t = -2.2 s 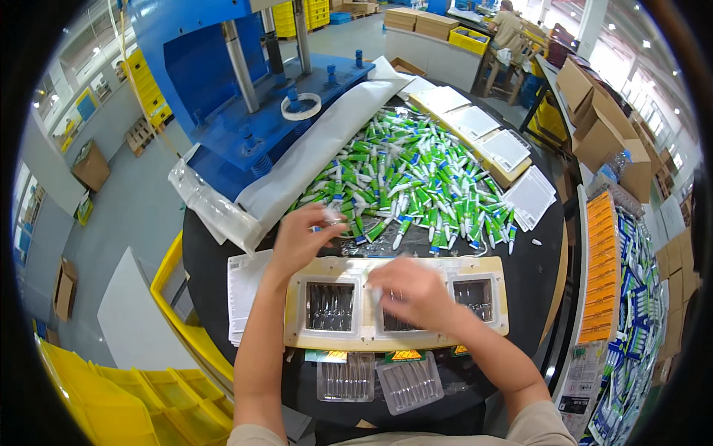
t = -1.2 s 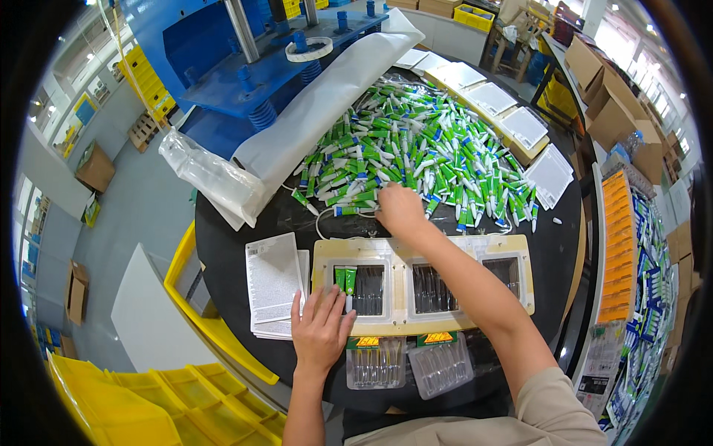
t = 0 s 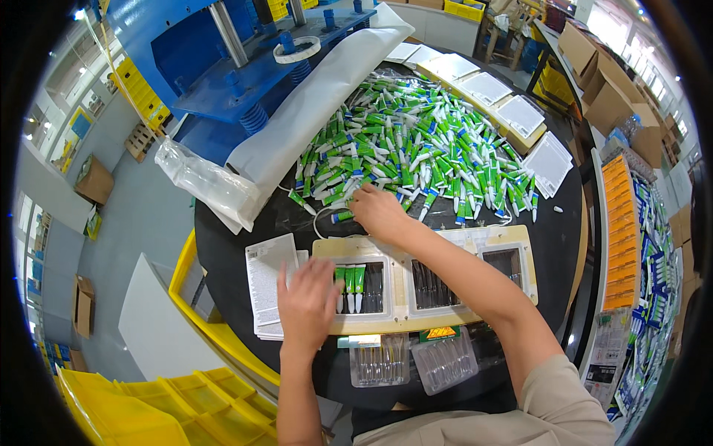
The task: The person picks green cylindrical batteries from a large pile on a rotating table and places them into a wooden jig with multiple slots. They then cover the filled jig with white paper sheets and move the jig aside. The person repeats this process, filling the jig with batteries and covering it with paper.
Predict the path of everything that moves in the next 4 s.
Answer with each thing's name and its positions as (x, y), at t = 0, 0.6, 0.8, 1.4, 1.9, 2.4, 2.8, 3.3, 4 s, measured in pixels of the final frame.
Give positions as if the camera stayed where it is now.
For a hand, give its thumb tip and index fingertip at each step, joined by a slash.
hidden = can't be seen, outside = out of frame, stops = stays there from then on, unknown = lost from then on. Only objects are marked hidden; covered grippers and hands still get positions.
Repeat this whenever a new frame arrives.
green tube with white cap: (354, 202) (368, 275) (379, 278) stops
green tube with white cap: (301, 202) (301, 224) (333, 286) (376, 285) (371, 274) (368, 276) stops
green tube with white cap: hidden hidden hidden (413, 216) (451, 251) (440, 270) (429, 275) (437, 276) (437, 276)
left hand: (335, 287)/(328, 266) (301, 229)/(301, 220) (324, 284)/(319, 277) (368, 297)/(368, 288) (368, 304)/(376, 292) (361, 311)/(370, 297) (367, 316)/(374, 301) (374, 317)/(372, 294) (400, 274)/(402, 248)
right hand: (360, 216)/(355, 208) (386, 296)/(380, 287) (405, 223)/(399, 215) (422, 218)/(414, 212) (456, 268)/(450, 252) (435, 301)/(431, 283) (426, 306)/(421, 288) (441, 218)/(446, 214) (436, 207)/(440, 200)

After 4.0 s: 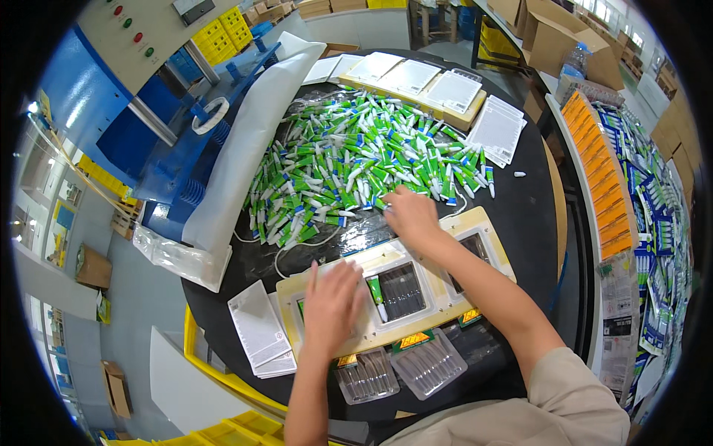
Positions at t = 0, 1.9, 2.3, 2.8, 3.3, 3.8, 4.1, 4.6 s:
green tube with white cap: (387, 205) (386, 290) stops
green tube with white cap: hidden hidden hidden hidden (403, 186) (406, 285) stops
green tube with white cap: hidden hidden hidden hidden hidden (398, 207) (399, 210) (425, 264)
left hand: (364, 292)/(358, 267) (330, 257)/(325, 255) (374, 313)/(370, 287) (393, 323)/(385, 287) (399, 329)/(394, 300) (377, 316)/(377, 297) (403, 326)/(405, 299) (416, 328)/(408, 293)
right hand: (387, 215)/(389, 207) (415, 302)/(409, 287) (415, 310)/(401, 290) (397, 305)/(396, 288) (407, 200)/(411, 196) (420, 307)/(414, 298) (402, 231)/(404, 224) (439, 275)/(434, 259)

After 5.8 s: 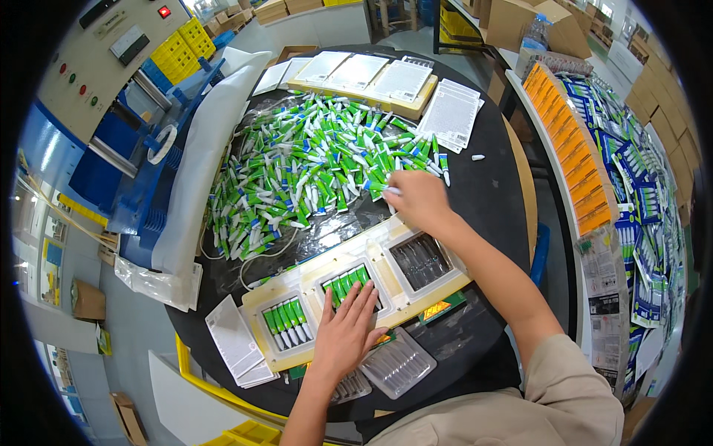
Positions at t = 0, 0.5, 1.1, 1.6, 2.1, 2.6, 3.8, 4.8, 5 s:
green tube with white cap: (384, 188) (402, 266) (398, 260) stops
green tube with white cap: hidden hidden (420, 239) (406, 255) stops
green tube with white cap: hidden hidden (356, 166) (352, 209) (417, 245) (413, 252) stops
green tube with white cap: hidden hidden hidden (404, 191) (429, 182) (422, 247) stops
green tube with white cap: hidden hidden hidden hidden hidden hidden (425, 249) (441, 238) (428, 237)
left hand: (385, 330)/(373, 290) (356, 300)/(352, 268) (368, 181)/(356, 180) (351, 219)/(358, 222) (413, 271)/(424, 255) (417, 295)/(419, 264) (422, 303)/(416, 265) (434, 346)/(429, 321) (428, 355)/(423, 332)
right hand: (387, 196)/(394, 192) (418, 264)/(414, 254) (424, 240)/(416, 232) (403, 204)/(410, 200) (432, 188)/(429, 182) (436, 273)/(431, 261) (433, 272)/(429, 258) (449, 256)/(441, 238) (438, 259)/(431, 240)

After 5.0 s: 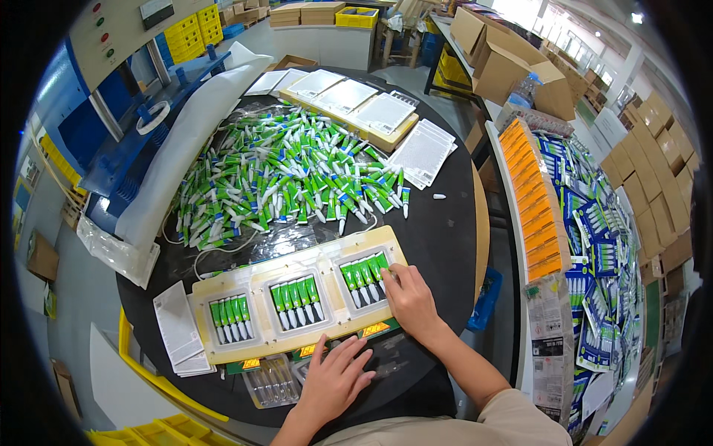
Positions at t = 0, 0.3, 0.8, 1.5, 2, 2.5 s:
left hand: (371, 376)/(368, 354) (330, 380)/(326, 361) (294, 407)/(277, 391) (173, 332)/(153, 310) (481, 414)/(501, 408) (496, 405)/(505, 400)
right hand: (391, 288)/(387, 269) (390, 289)/(386, 275) (363, 401)/(349, 383) (405, 328)/(415, 324) unknown

